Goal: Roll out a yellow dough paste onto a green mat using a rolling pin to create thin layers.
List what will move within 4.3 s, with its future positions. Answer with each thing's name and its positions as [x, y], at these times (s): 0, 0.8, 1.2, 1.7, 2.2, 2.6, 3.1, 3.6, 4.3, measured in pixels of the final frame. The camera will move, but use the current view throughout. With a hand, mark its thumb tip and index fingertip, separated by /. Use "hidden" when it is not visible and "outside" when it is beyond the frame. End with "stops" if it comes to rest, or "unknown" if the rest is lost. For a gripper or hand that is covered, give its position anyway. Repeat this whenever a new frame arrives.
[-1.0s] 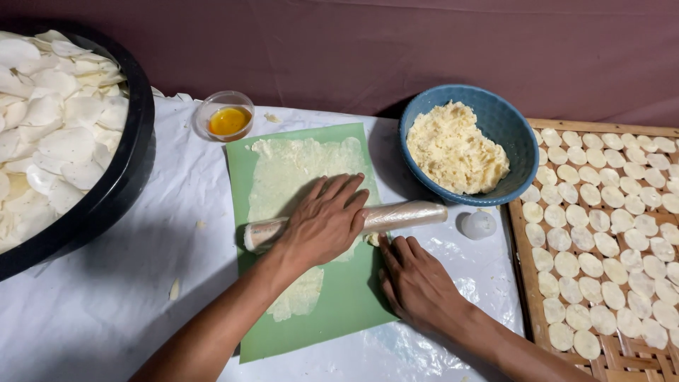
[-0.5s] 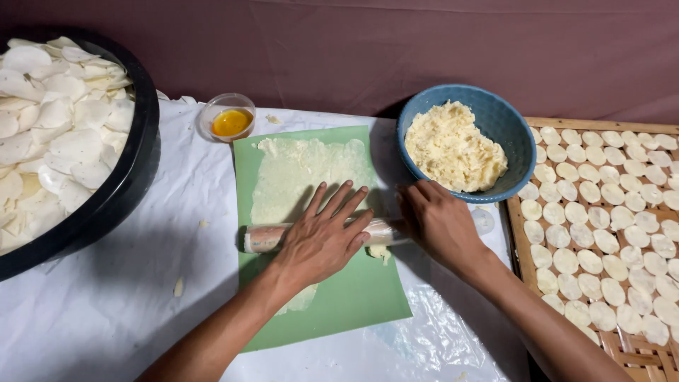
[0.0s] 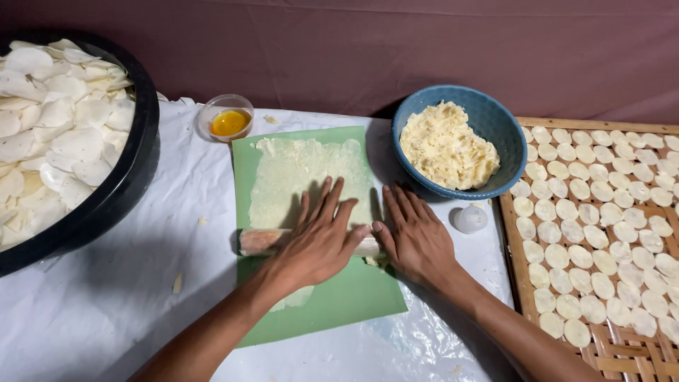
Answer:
plastic-wrapped rolling pin: [339, 243] [341, 244] [336, 221] [339, 263] [339, 242] [338, 244] [333, 266] [334, 266] [332, 242]
left hand: [368, 228]/[357, 203] [366, 222]/[351, 189] [363, 180]/[336, 149] [359, 267]/[350, 224] [356, 215]/[346, 181] [352, 219]/[345, 185] [350, 264]/[350, 222] [358, 270]/[346, 224] [346, 261]/[328, 235]
right hand: [374, 223]/[384, 187] [381, 231]/[385, 192] [374, 194]/[370, 164] [386, 290]/[382, 240] [383, 263]/[386, 223] [383, 265]/[380, 229] [382, 253]/[390, 210] [384, 256]/[391, 206] [401, 293]/[399, 290]

